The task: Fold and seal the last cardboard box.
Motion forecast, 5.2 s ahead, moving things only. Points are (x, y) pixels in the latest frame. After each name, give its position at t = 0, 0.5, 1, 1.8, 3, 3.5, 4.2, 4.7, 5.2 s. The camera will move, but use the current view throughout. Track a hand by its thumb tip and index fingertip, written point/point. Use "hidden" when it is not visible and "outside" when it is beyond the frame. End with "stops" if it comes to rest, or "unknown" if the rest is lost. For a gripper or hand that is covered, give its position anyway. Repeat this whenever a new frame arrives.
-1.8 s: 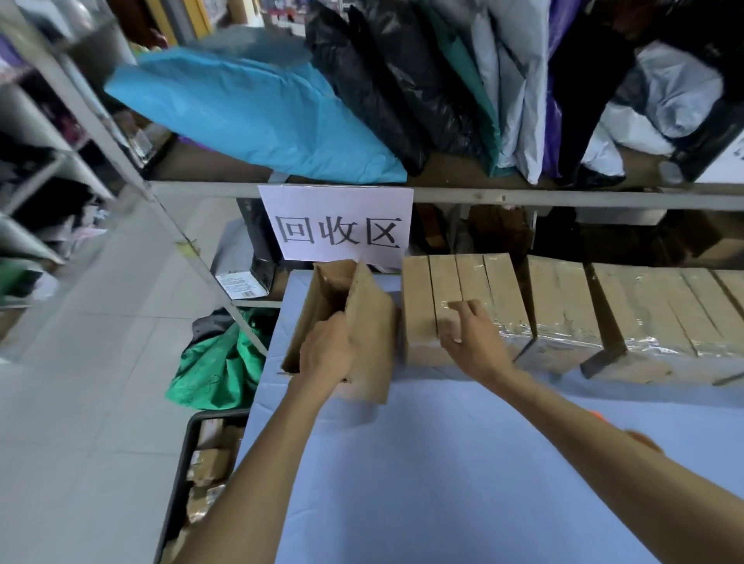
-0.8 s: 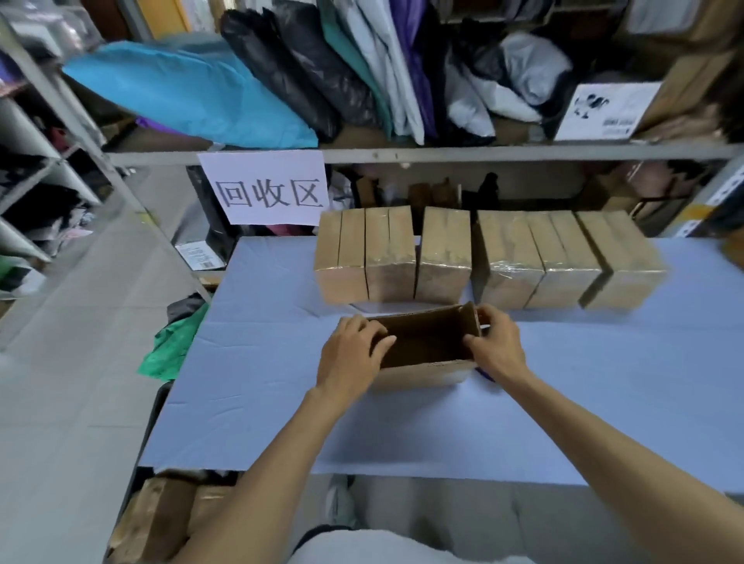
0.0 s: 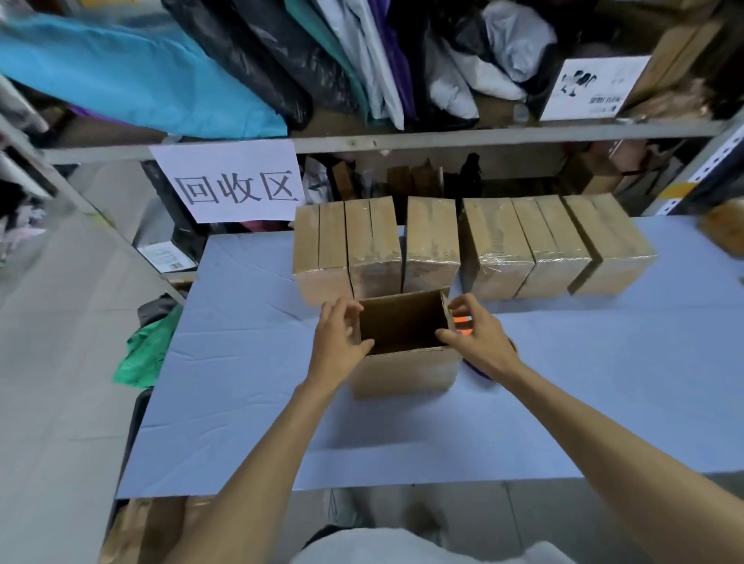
small cardboard box: (403, 347) (385, 340) (387, 337) (389, 339) (390, 340) (421, 340) (429, 354) stops
orange and blue tape dispenser: (474, 341) (474, 341) (474, 341) (474, 341) (477, 337) (455, 279) (435, 310) (444, 309) (437, 310)
left hand: (374, 340)/(365, 312) (366, 357)/(362, 320) (352, 340)/(335, 310) (350, 328)/(327, 317) (350, 337)/(335, 330) (382, 330)/(372, 321) (392, 292)/(398, 299) (405, 322)/(409, 306) (399, 306)/(401, 307)
right hand: (435, 329)/(447, 311) (426, 354)/(428, 309) (420, 336)/(425, 316) (413, 330)/(415, 324) (484, 354)/(492, 337) (454, 302)/(458, 270) (444, 332)/(433, 297) (448, 336)/(441, 295) (442, 336)/(435, 297)

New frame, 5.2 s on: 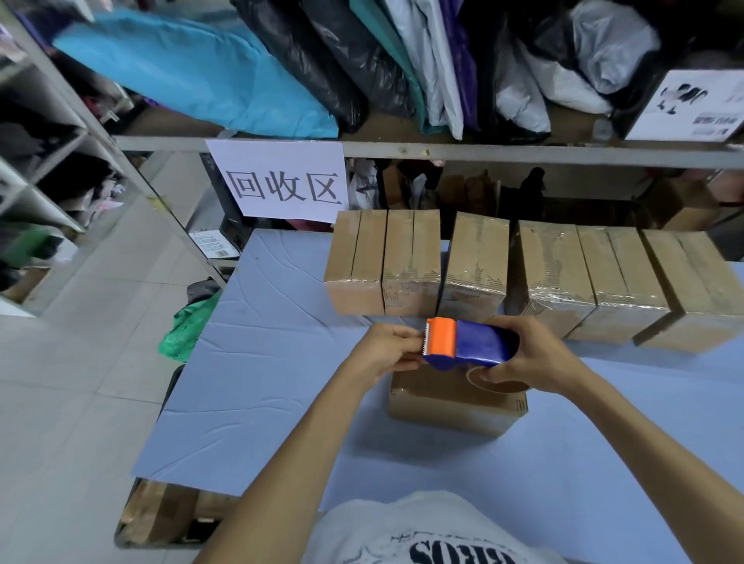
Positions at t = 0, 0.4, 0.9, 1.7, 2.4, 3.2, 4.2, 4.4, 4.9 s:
small cardboard box: (456, 397) (456, 397) (456, 397) (456, 397) (452, 388) (424, 381) (375, 362) (378, 363) (380, 366)
orange and blue tape dispenser: (472, 348) (471, 351) (460, 351) (478, 358) (470, 356) (455, 354) (474, 357) (504, 367) (493, 376)
left hand: (429, 337)/(431, 338) (425, 339)/(424, 339) (405, 341)/(408, 341) (366, 357)/(369, 360) (393, 372)/(391, 360) (376, 356)/(371, 342) (408, 361)/(415, 350) (409, 360)/(415, 348) (406, 366)/(414, 355)
right hand: (474, 380)/(471, 334) (472, 381)/(471, 335) (458, 376)/(457, 317) (481, 378)/(476, 329) (471, 374)/(464, 327) (448, 372)/(447, 318) (467, 374)/(469, 321) (498, 389)/(496, 335) (482, 383)/(483, 361)

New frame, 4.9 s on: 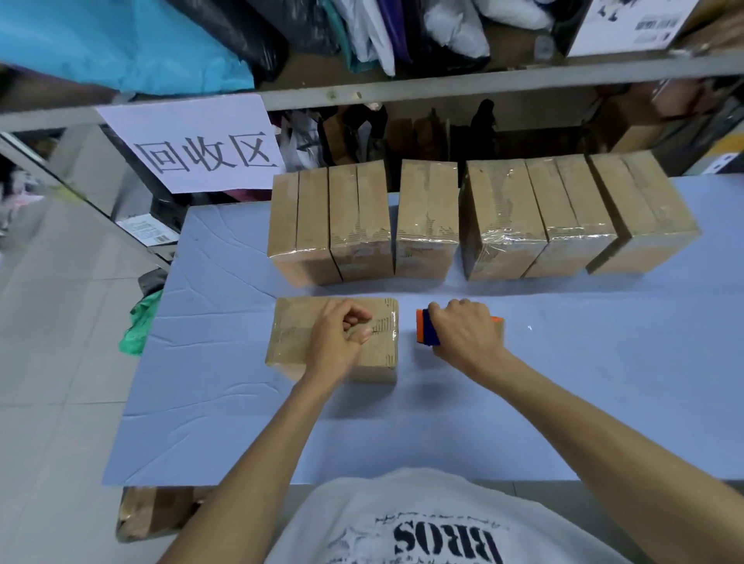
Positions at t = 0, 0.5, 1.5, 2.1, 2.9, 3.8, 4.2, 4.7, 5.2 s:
small cardboard box: (332, 338) (330, 334) (330, 337) (326, 342) (331, 346) (357, 367) (349, 386) (347, 380) (347, 377)
orange and blue tape dispenser: (451, 328) (468, 326) stops
left hand: (364, 332)/(369, 320) (365, 326)/(371, 311) (281, 312)/(277, 312) (279, 320)/(276, 316) (306, 332)/(272, 294) (364, 312)/(350, 284) (390, 340)/(342, 302) (399, 347)/(337, 303) (400, 344)/(341, 302)
right hand: (441, 337)/(441, 314) (473, 361)/(462, 313) (384, 310)/(397, 329) (379, 314)/(400, 330) (376, 320)/(398, 347) (388, 336)/(391, 306) (388, 351)/(387, 331) (474, 338)/(488, 323) (455, 351)/(480, 331)

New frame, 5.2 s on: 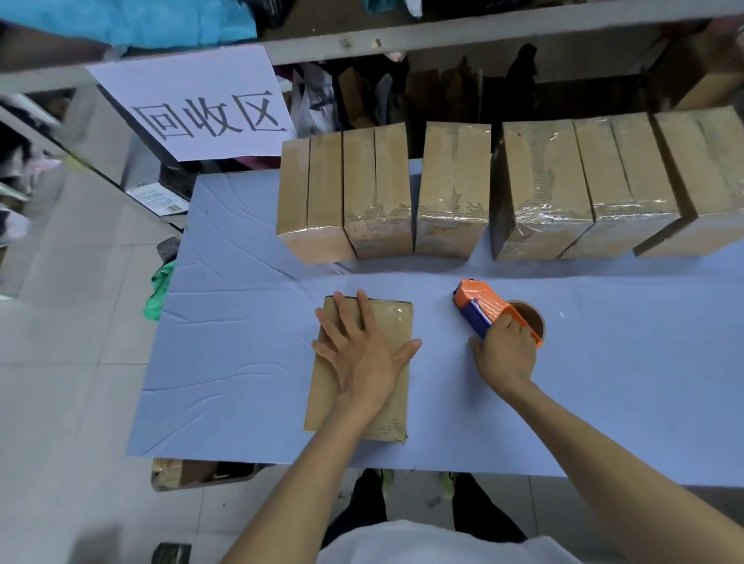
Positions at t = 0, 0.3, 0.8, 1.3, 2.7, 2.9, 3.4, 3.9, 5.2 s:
orange and blue tape dispenser: (494, 314) (489, 305) (478, 287) (466, 294) (442, 295) (434, 288) (470, 295) (507, 300) (496, 298)
left hand: (419, 334)/(355, 287) (417, 337)/(351, 290) (417, 313)/(430, 271) (417, 305)/(423, 268) (392, 277)/(395, 277) (385, 274)/(387, 277) (349, 295)/(352, 303) (398, 296)/(386, 306) (387, 290)/(361, 268)
right hand: (478, 339)/(506, 318) (496, 333)/(492, 313) (494, 310)/(490, 286) (482, 319)/(483, 304) (436, 326)/(442, 261) (429, 318)/(436, 252) (464, 320)/(464, 269) (500, 320)/(502, 281) (482, 317)/(490, 272)

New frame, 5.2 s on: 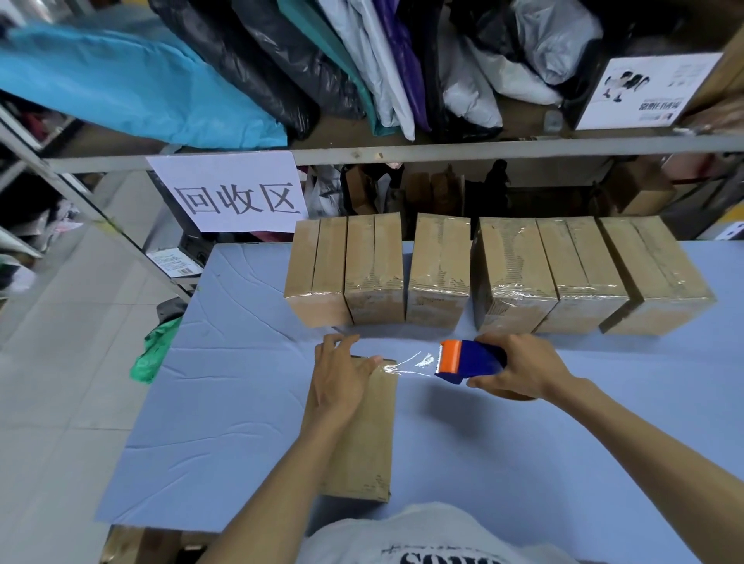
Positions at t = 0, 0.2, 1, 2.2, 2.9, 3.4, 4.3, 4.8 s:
small cardboard box: (352, 429) (349, 430) (384, 426) (334, 418) (332, 418) (341, 418) (388, 384) (387, 391)
orange and blue tape dispenser: (477, 362) (475, 363) (458, 357) (434, 371) (454, 364) (458, 401) stops
left hand: (380, 351)/(358, 331) (407, 389)/(365, 352) (394, 371)/(383, 356) (381, 391)/(347, 340) (377, 397)/(344, 344) (357, 377)/(338, 340) (368, 352)/(350, 332) (373, 347)/(365, 348)
right hand: (466, 380)/(473, 339) (462, 382)/(472, 341) (448, 371)/(456, 326) (429, 387)/(440, 351) (468, 397)/(457, 344) (403, 373)/(416, 380) (415, 343)/(428, 337) (406, 356)/(417, 354)

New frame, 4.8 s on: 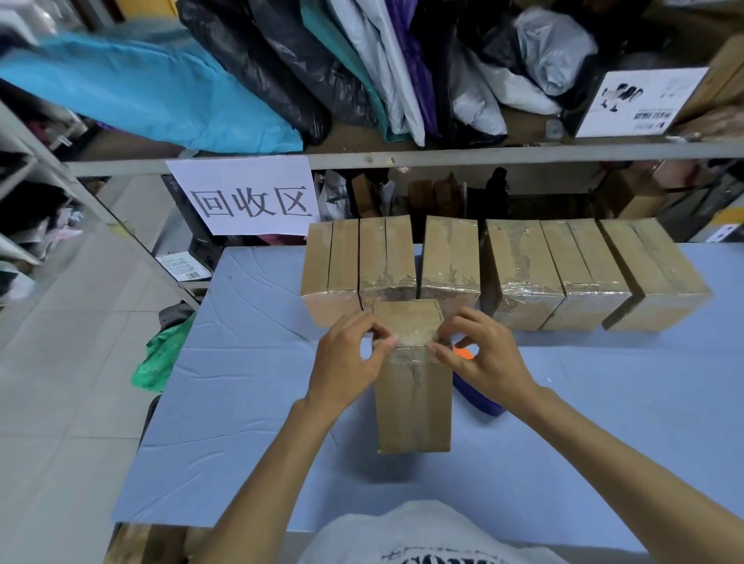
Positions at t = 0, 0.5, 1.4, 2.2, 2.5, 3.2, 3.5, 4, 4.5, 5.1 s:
small cardboard box: (413, 376) (415, 376) (413, 366) (413, 369) (409, 379) (408, 348) (409, 348) (416, 385) (395, 399) (368, 413)
orange and blue tape dispenser: (477, 386) (477, 386) (477, 386) (477, 386) (477, 386) (477, 386) (477, 386) (477, 386) (477, 386) (483, 355)
left hand: (397, 336)/(388, 338) (388, 337)/(385, 345) (381, 314)/(379, 292) (390, 317)/(376, 299) (393, 312)/(383, 304) (378, 366)/(369, 321) (397, 389)/(353, 311) (390, 343)/(377, 319) (433, 369)/(376, 324) (420, 401)/(373, 340)
right hand: (428, 343)/(438, 343) (436, 334)/(446, 340) (418, 310)/(435, 308) (439, 315)/(438, 311) (434, 330)/(436, 304) (457, 306)/(453, 314) (463, 314)/(472, 290) (416, 352)/(411, 322) (429, 384)/(419, 362) (460, 401)/(473, 391)

